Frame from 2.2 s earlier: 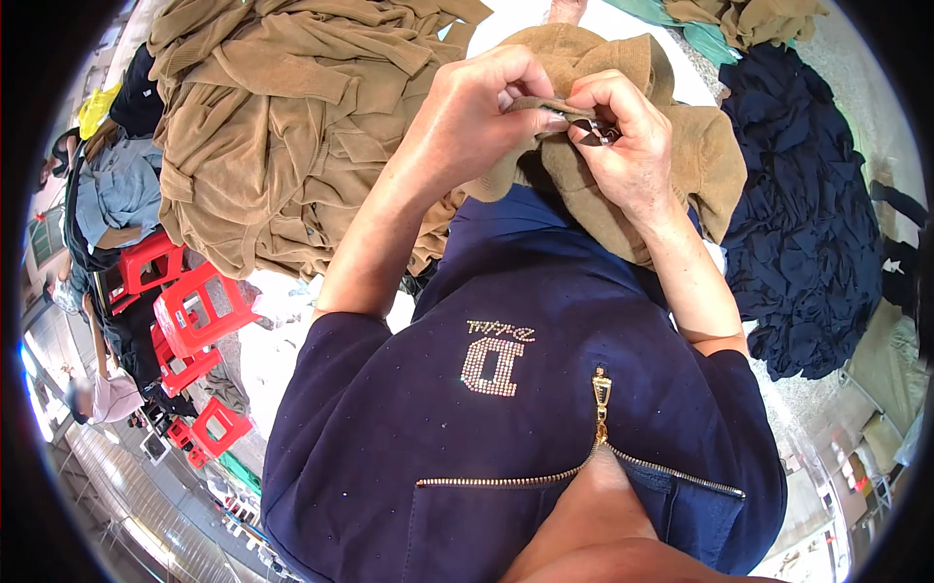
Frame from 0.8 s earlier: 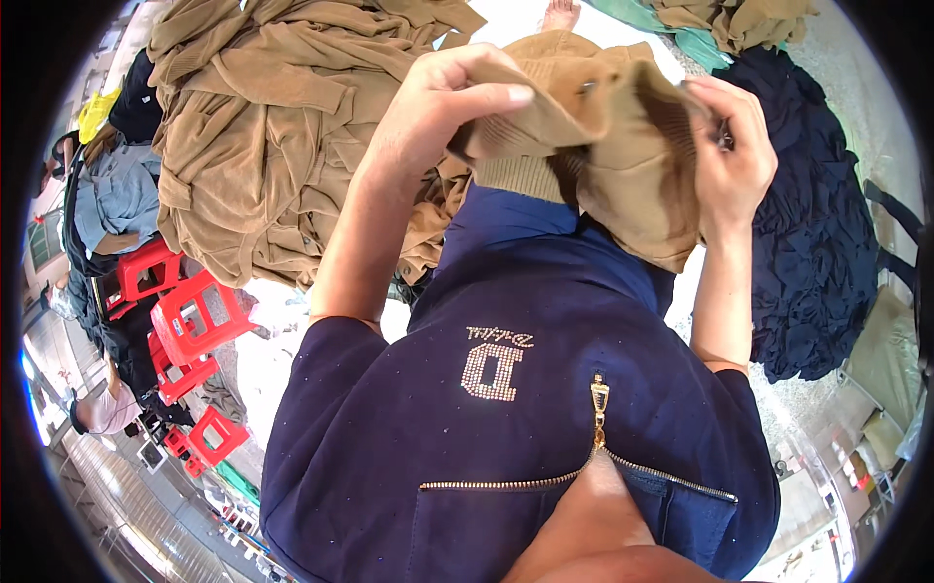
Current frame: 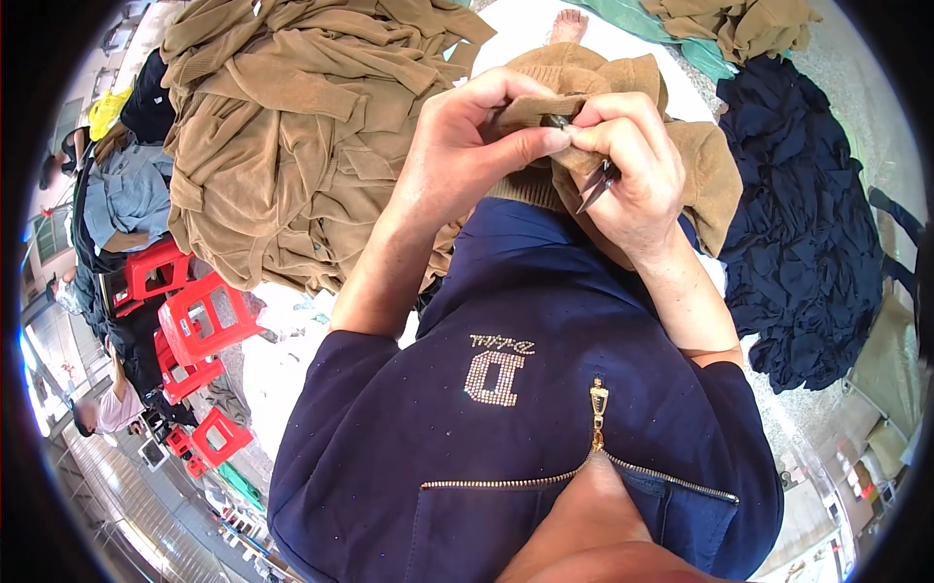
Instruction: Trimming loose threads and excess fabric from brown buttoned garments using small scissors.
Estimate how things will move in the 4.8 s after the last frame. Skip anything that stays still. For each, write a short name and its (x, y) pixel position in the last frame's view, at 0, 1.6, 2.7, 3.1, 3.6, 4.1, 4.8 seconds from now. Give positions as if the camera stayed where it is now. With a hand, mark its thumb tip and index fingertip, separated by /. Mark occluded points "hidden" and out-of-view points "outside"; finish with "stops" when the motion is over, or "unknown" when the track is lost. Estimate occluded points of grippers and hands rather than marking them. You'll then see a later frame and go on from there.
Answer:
small thread scissors: (597, 185) hidden (408, 99) (598, 89) (495, 83) (430, 134) hidden
brown buttoned cardigan: (598, 138) hidden outside stops
brown buttoned cardigan: hidden hidden (259, 132) (289, 175) (264, 170) (277, 154) (597, 188)
left hand: (557, 128)/(556, 110) (425, 123)/(421, 116) (502, 184)/(489, 188) (304, 206)/(274, 190) (373, 125)/(345, 121) unknown

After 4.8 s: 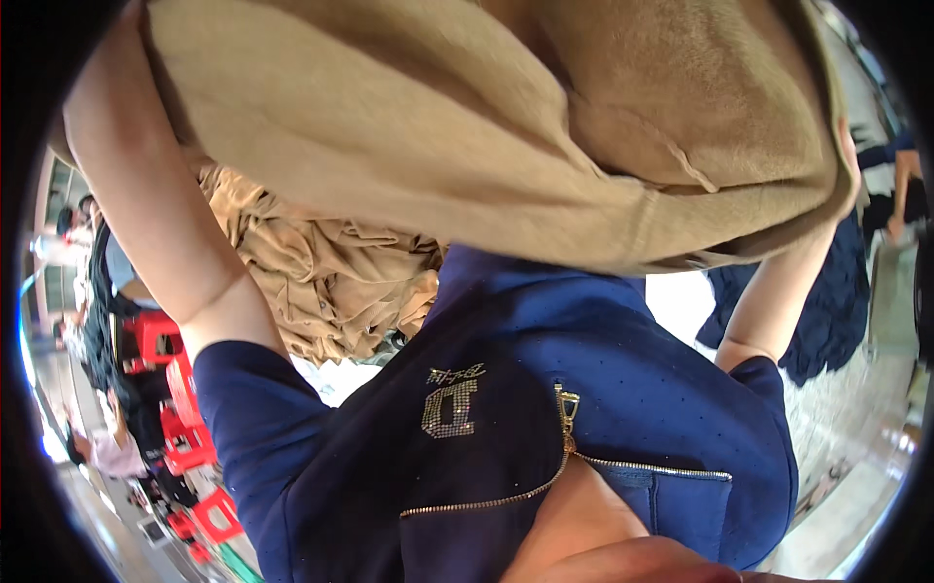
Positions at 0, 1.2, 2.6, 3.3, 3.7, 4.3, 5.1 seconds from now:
small thread scissors: hidden (778, 203) (576, 181) (620, 138) (634, 160) (597, 200) (583, 173)
brown buttoned cardigan: (511, 131) (574, 195) (534, 180) (539, 181) (543, 170) (546, 173) (551, 180)
left hand: outside (479, 184)/(478, 198) (460, 82)/(458, 85) (481, 150)/(481, 150) (527, 196)/(538, 185) (568, 141)/(570, 142) (556, 171)/(554, 146)
right hand: (827, 122)/(785, 86) (758, 201)/(760, 195) (564, 185)/(559, 173) (596, 145)/(590, 133) (631, 148)/(624, 133) (584, 180)/(575, 156) (570, 168)/(563, 137)

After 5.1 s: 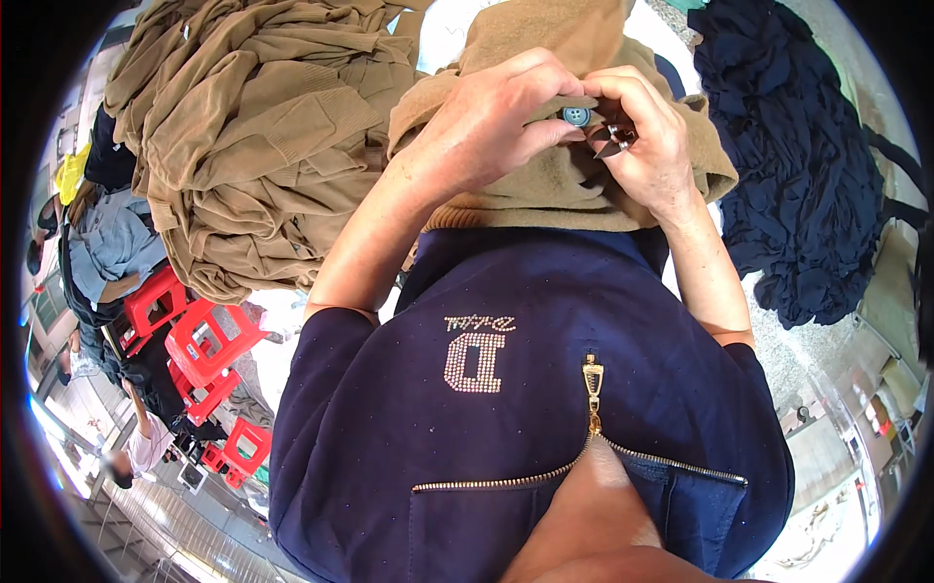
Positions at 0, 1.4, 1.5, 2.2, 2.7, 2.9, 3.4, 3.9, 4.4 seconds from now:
small thread scissors: (610, 140) (633, 84) (635, 83) (628, 81) (642, 107) (647, 117) (658, 141) (710, 141) (591, 176)
brown buttoned cardigan: (562, 146) (565, 136) (565, 135) (562, 129) (645, 100) (624, 96) (575, 101) (565, 102) (575, 73)
left hand: (571, 132)/(572, 97) (573, 88)/(565, 74) (574, 87)/(566, 73) (564, 56)/(547, 52) outside (528, 14)/(503, 10) (441, 96)/(439, 89) (430, 42)/(443, 48) (571, 103)/(566, 92)
right hand: (591, 123)/(588, 86) (600, 87)/(611, 79) (601, 84)/(612, 77) (595, 80)/(603, 62) unknown

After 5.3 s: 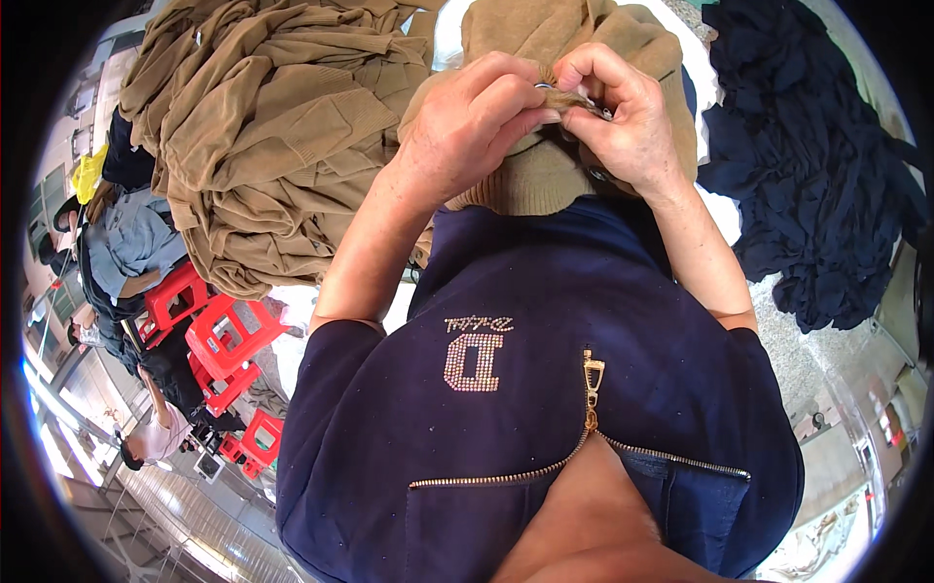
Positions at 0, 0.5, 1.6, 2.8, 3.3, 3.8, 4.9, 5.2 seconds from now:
small thread scissors: (598, 111) (610, 81) (654, 128) (702, 133) (617, 136) (621, 101) (690, 142) (625, 223)
left hand: (544, 113)/(535, 98) (507, 74)/(506, 60) (426, 93)/(426, 96) (513, 32)/(530, 33) (571, 116)/(562, 84) (567, 104)/(551, 83) (417, 110)/(417, 109) (517, 63)/(516, 71)
right hand: (560, 108)/(567, 88) (611, 96)/(606, 73) (660, 139)/(661, 110) (693, 119)/(683, 92) (596, 114)/(589, 89) (587, 97)/(594, 83) (658, 129)/(659, 102) (587, 143)/(578, 130)

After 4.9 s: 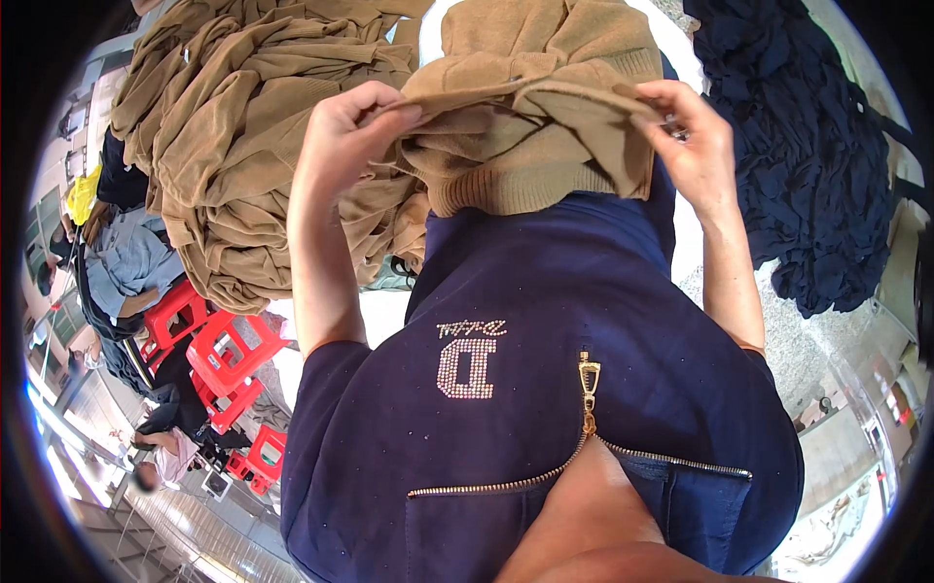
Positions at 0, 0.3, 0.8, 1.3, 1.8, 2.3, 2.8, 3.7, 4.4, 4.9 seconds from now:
small thread scissors: (676, 131) (613, 212) (593, 154) (598, 125) (613, 101) hidden hidden (681, 16) hidden hidden
brown buttoned cardigan: (533, 109) (528, 103) (532, 98) (536, 105) (529, 88) (528, 103) hidden outside stops
brown buttoned cardigan: hidden hidden hidden hidden hidden hidden hidden (232, 116) (210, 124) (123, 245)
left hand: (403, 116)/(403, 116) (496, 62)/(496, 70) (536, 132)/(537, 97) (540, 122)/(527, 95) (531, 111)/(534, 101) (416, 154)/(407, 109) (413, 140)/(390, 115) (209, 86)/(221, 89) (119, 161)/(125, 150) unknown
right hand: (644, 120)/(642, 94) (570, 136)/(559, 122) (559, 126)/(556, 115) (551, 120)/(557, 102) (567, 107)/(571, 90) (559, 123)/(546, 100) unknown

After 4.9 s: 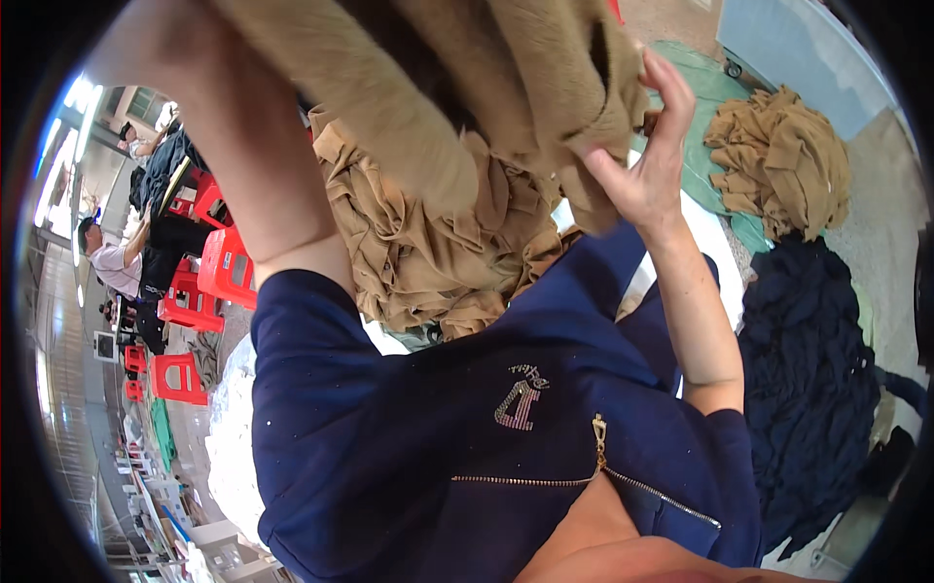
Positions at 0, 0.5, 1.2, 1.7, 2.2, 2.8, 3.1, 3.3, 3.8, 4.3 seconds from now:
small thread scissors: hidden hidden hidden (780, 369) (769, 371) (649, 251) (754, 218) (763, 244) (726, 282) (701, 323)
brown buttoned cardigan: (489, 80) (669, 258) (627, 292) (638, 271) (667, 278) (657, 290) (663, 255) (663, 257) (657, 290) (654, 241)
right hand: (582, 143)/(641, 68) (767, 342)/(771, 332) (711, 316)/(720, 311) (769, 357)/(775, 346) (743, 358)/(746, 335) (633, 255)/(635, 213) (725, 214)/(730, 192) (748, 238)/(749, 216) (716, 280)/(723, 256) (702, 300)/(705, 283)

